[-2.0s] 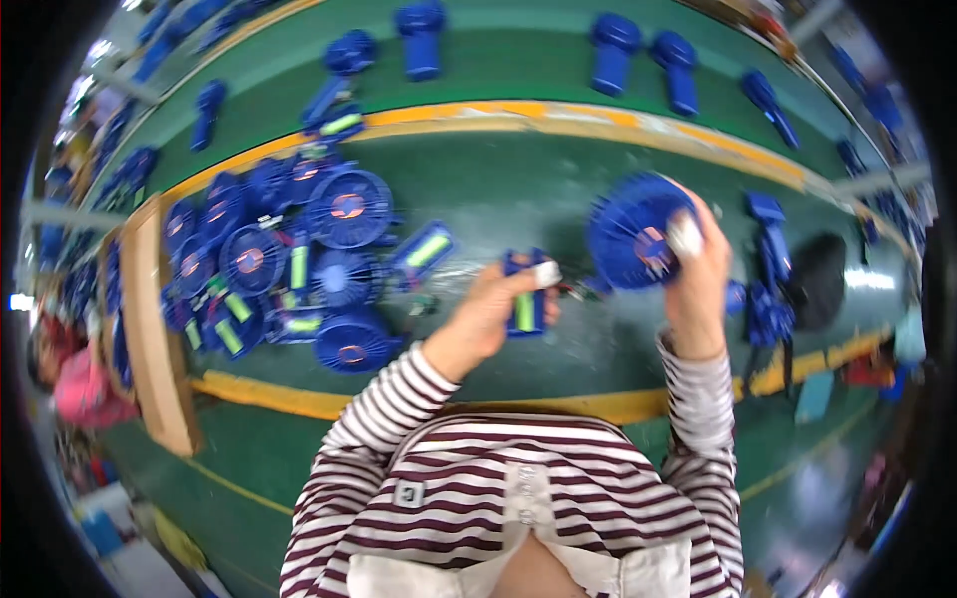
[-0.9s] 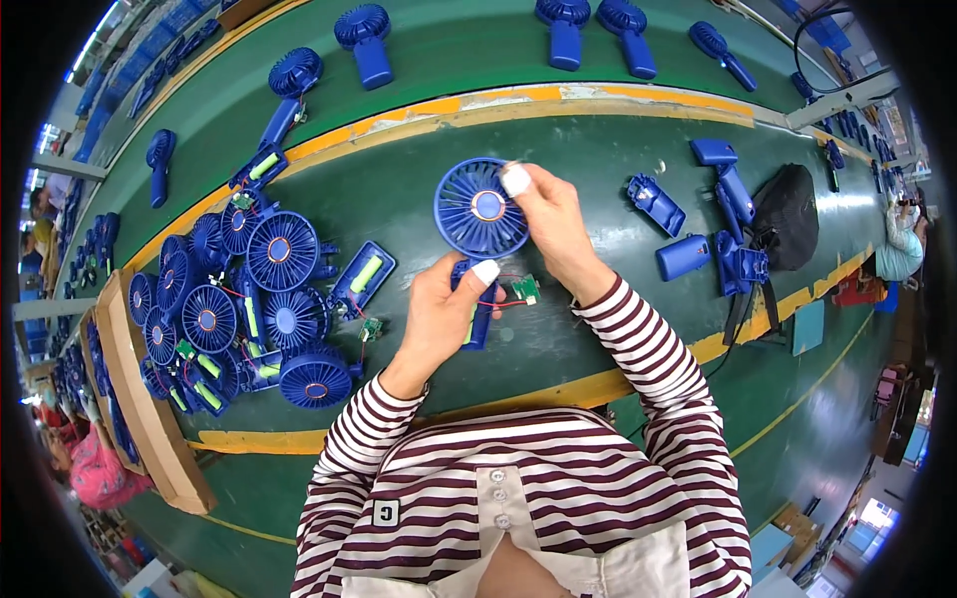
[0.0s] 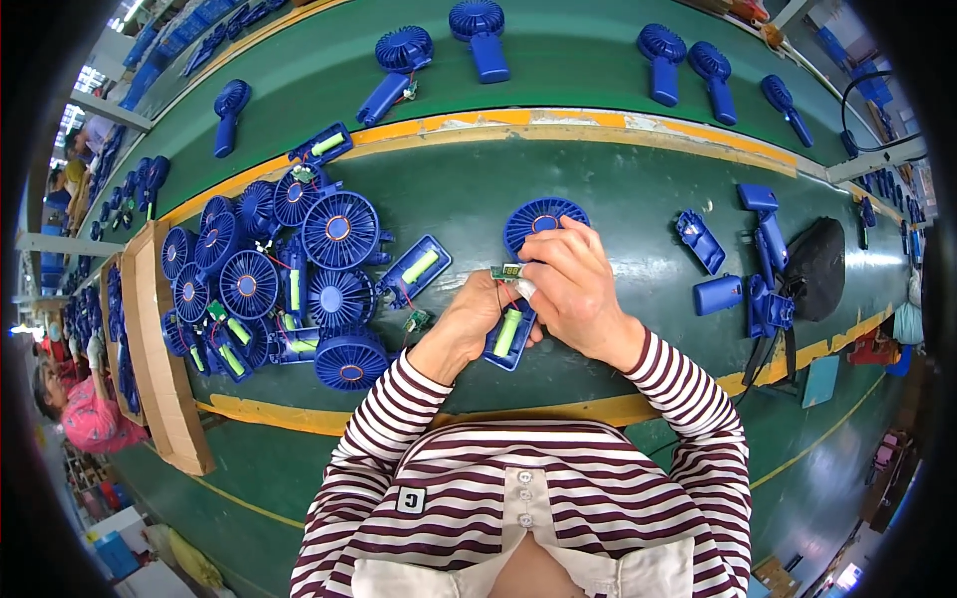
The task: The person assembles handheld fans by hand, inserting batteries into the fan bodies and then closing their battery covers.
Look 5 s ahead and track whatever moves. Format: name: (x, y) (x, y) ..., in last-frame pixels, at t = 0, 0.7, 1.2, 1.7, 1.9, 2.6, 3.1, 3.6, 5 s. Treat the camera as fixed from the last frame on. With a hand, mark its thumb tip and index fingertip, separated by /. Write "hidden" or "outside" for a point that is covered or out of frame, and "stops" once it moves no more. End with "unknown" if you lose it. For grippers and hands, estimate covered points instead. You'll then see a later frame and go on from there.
round blue fan head: (541, 224) (531, 220) (521, 219) (522, 227) stops
blue fan handle with green battery: (510, 332) (516, 328) (530, 323) (528, 327) stops
left hand: (523, 276)/(537, 295) (514, 269)/(535, 269) (519, 273)/(535, 269) (507, 266)/(529, 271) (509, 266)/(536, 271) (509, 268)/(537, 277) (512, 269)/(540, 280) (512, 270)/(535, 279) (519, 278)/(533, 288)
right hand: (535, 288)/(531, 273) (540, 316)/(541, 305) (548, 309)/(549, 301) (561, 300)/(550, 283) (567, 296)/(551, 279) (555, 289)/(548, 280) (556, 290)/(548, 282) (558, 306)/(551, 285) (557, 309)/(551, 293)

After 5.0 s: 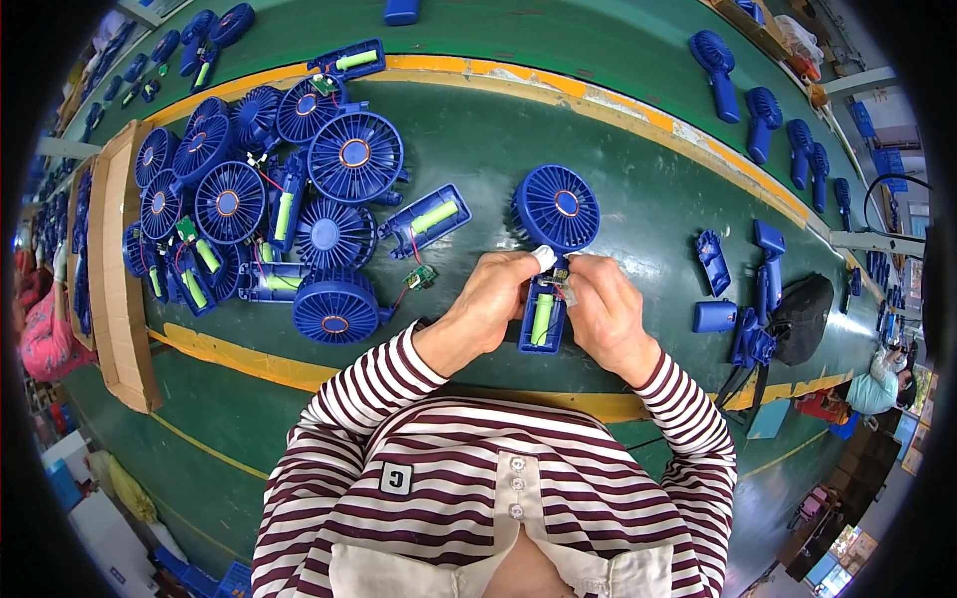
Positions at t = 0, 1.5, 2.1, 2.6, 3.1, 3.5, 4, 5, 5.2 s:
right hand: (574, 295)/(575, 279) (579, 289)/(575, 276) (582, 270)/(578, 267) (579, 271)/(575, 264) (579, 289)/(576, 272) (577, 288)/(574, 274) (558, 302)/(564, 292) (555, 279)/(559, 274) (561, 276)/(564, 267)

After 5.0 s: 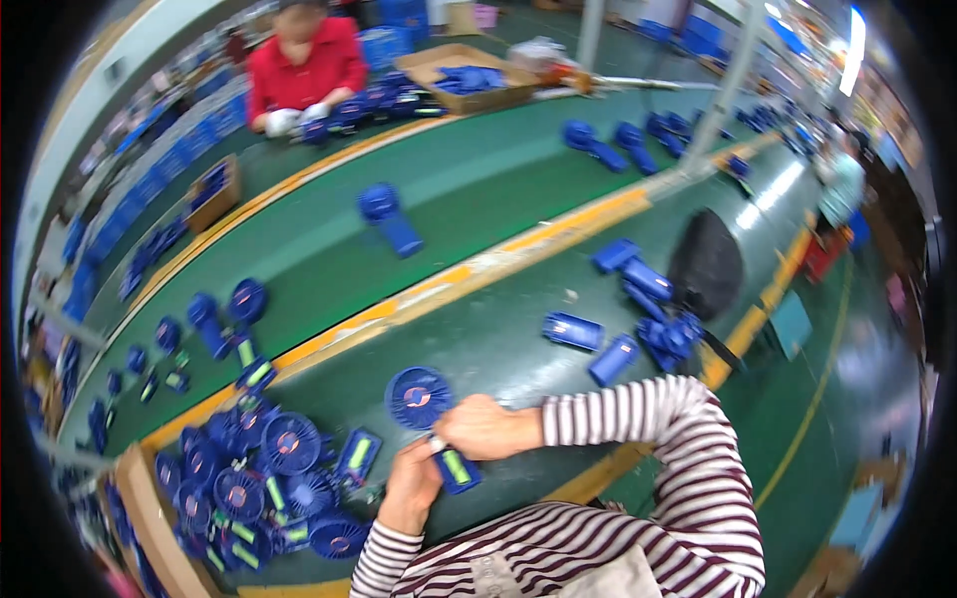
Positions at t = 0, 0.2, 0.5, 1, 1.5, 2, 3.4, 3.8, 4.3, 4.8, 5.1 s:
round blue fan head: (419, 398) (408, 401) (398, 396) (362, 404) (367, 418) (373, 397) (383, 420) (391, 428) stops
blue fan handle with green battery: (455, 465) (450, 466) (452, 460) (427, 437) (431, 452) (430, 457) (440, 472) (449, 480) stops
blue battery cover: (573, 332) (573, 332) (573, 332) (573, 332) (573, 332) (573, 332) (472, 392) (469, 396) (463, 449) (446, 476) (448, 472)
left hand: (432, 442)/(442, 432) (427, 432)/(444, 427) (432, 433)/(441, 423) (413, 427)/(408, 411) (416, 439)/(413, 419) (410, 436)/(409, 418) (422, 445)/(435, 439) (438, 452)/(448, 446) (424, 446)/(445, 443) (439, 453)/(451, 444) (449, 454)/(454, 442)
right hand: (455, 442)/(456, 437) (455, 439)/(453, 431) (450, 432)/(449, 425) (426, 448)/(426, 400) (427, 444)/(420, 414) (421, 443)/(421, 409) (499, 411)/(492, 374) (500, 413)/(490, 380) (486, 473)/(482, 425) (470, 496)/(459, 451) (473, 494)/(460, 450)

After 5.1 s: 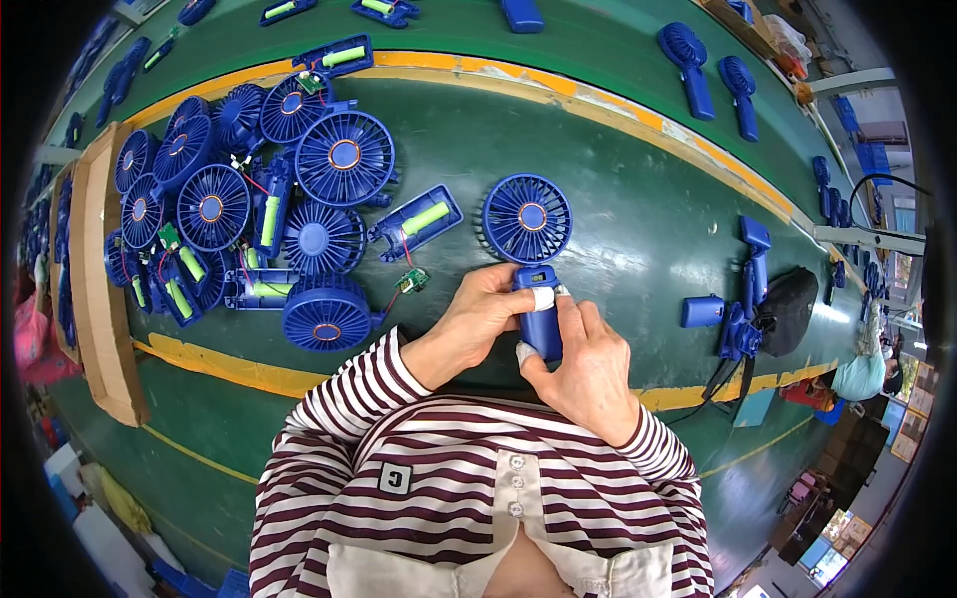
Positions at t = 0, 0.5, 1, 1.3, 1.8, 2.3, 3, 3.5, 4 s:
round blue fan head: (526, 218) (528, 217) (527, 203) (533, 203) (537, 207) (542, 213) (692, 104) (740, 68) (740, 68)
blue fan handle with green battery: (537, 318) (537, 317) (543, 307) (545, 308) (546, 310) (551, 309) (685, 182) (737, 110) (737, 110)
blue battery cover: (538, 312) (538, 313) (540, 304) (541, 305) (542, 306) (548, 306) (684, 180) (738, 108) (738, 108)
blue fan handle with green battery: (383, 9) (383, 9) (383, 9) (383, 9) (383, 9) (383, 9) (383, 9) (383, 9) (626, 47)
left hand: (543, 290)/(549, 278) (535, 272)/(547, 273) (531, 262)/(543, 258) (530, 266)/(541, 258) (526, 271)/(536, 261) (537, 291)/(546, 268) (524, 288)/(533, 258) (527, 285)/(541, 256) (516, 259)/(529, 247)
right hand: (538, 352)/(564, 296) (531, 351)/(561, 301) (529, 321)/(556, 294) (523, 309)/(518, 295) (520, 309)/(510, 296) (518, 311)/(518, 290) (649, 181)/(660, 166) (607, 57)/(621, 37) (575, 82)/(575, 69)

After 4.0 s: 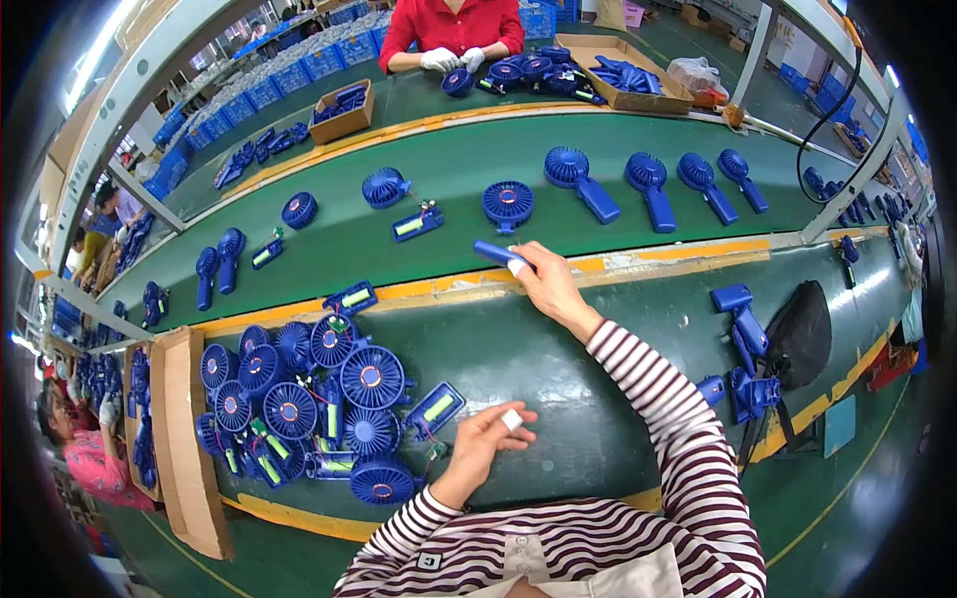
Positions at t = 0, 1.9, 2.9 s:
blue fan handle with green battery: (502, 256) (512, 441) (526, 444)
round blue fan head: (507, 203) (576, 396) (552, 377)
left hand: (513, 416)/(525, 404) (528, 422)/(540, 423) (540, 420)/(541, 418)
right hand: (519, 266)/(517, 254) (593, 399)/(589, 355) (563, 381)/(557, 338)

